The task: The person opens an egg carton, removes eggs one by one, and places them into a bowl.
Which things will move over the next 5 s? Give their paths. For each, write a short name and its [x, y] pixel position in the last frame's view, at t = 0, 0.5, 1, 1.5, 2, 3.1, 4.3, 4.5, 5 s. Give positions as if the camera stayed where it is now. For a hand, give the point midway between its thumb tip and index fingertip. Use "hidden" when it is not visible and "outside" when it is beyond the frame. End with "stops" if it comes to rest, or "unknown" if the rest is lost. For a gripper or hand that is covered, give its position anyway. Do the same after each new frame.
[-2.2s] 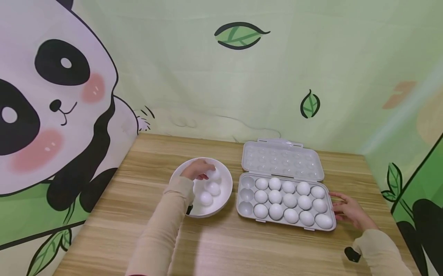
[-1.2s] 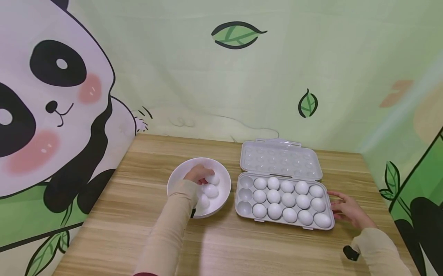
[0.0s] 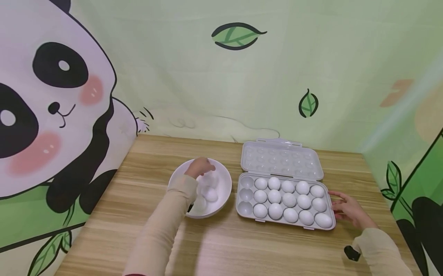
white egg: [260, 211] [260, 211] [260, 211] [263, 211] [264, 210] [240, 176] [216, 181] [217, 184] [218, 185]
left hand: [210, 166] [234, 168] [253, 193] [256, 205] [257, 206] [237, 169] [218, 175] [219, 176] [219, 179]

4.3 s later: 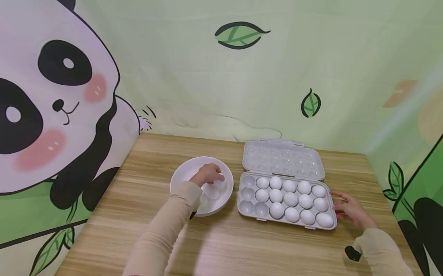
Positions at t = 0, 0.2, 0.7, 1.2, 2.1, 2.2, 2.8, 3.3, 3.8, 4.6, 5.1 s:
white egg: [262, 195] [262, 195] [262, 195] [262, 195] [262, 195] [262, 195] [262, 195] [264, 195] [264, 189] [239, 163] [221, 172]
left hand: [220, 174] [221, 175] [221, 178] [220, 178] [239, 162] [246, 167] [259, 190] [258, 190] [259, 187] [238, 160] [220, 168]

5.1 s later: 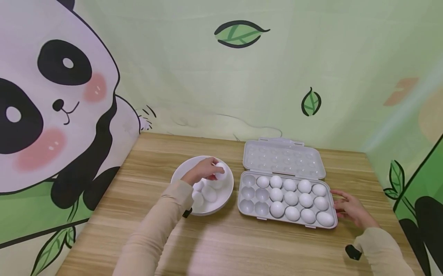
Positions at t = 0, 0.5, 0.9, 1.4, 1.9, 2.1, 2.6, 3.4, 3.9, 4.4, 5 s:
white egg: [221, 171] [220, 182] [222, 182] [223, 183] [223, 183] [223, 183] [221, 183] [217, 184] stops
left hand: [220, 167] [219, 177] [221, 180] [221, 183] [221, 183] [221, 182] [220, 175] [257, 175] [259, 178] [259, 178] [260, 173]

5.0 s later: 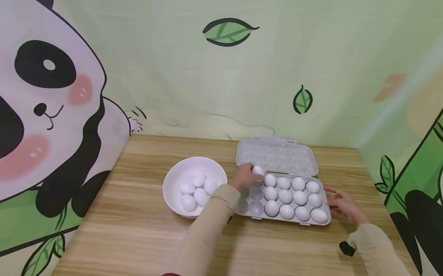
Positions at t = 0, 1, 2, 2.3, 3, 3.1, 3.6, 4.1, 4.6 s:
white egg: [258, 172] [226, 161] [214, 185] [215, 187] [219, 190] [219, 190] [217, 191] [212, 192] [212, 192]
left hand: [254, 172] [225, 159] [214, 185] [214, 187] [215, 189] [215, 189] [213, 189] [221, 178] [248, 182]

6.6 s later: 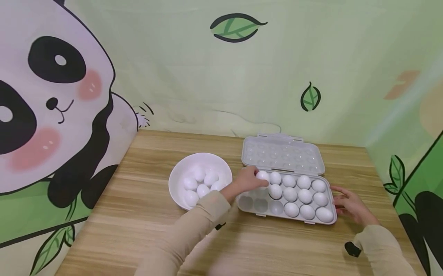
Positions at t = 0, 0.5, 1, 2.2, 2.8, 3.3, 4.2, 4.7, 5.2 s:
white egg: [262, 178] [230, 169] [217, 179] [214, 190] stops
left hand: [257, 177] [228, 166] [216, 176] [213, 190] [214, 191] [216, 190] [218, 187] [218, 185] [218, 183]

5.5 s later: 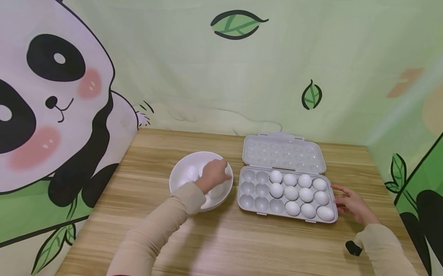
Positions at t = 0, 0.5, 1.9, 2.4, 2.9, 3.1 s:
white egg: [276, 190] [276, 190] [273, 180] [247, 168] [217, 168] [215, 174]
left hand: [226, 170] [261, 180] [267, 180] [246, 166] [217, 167] [213, 172]

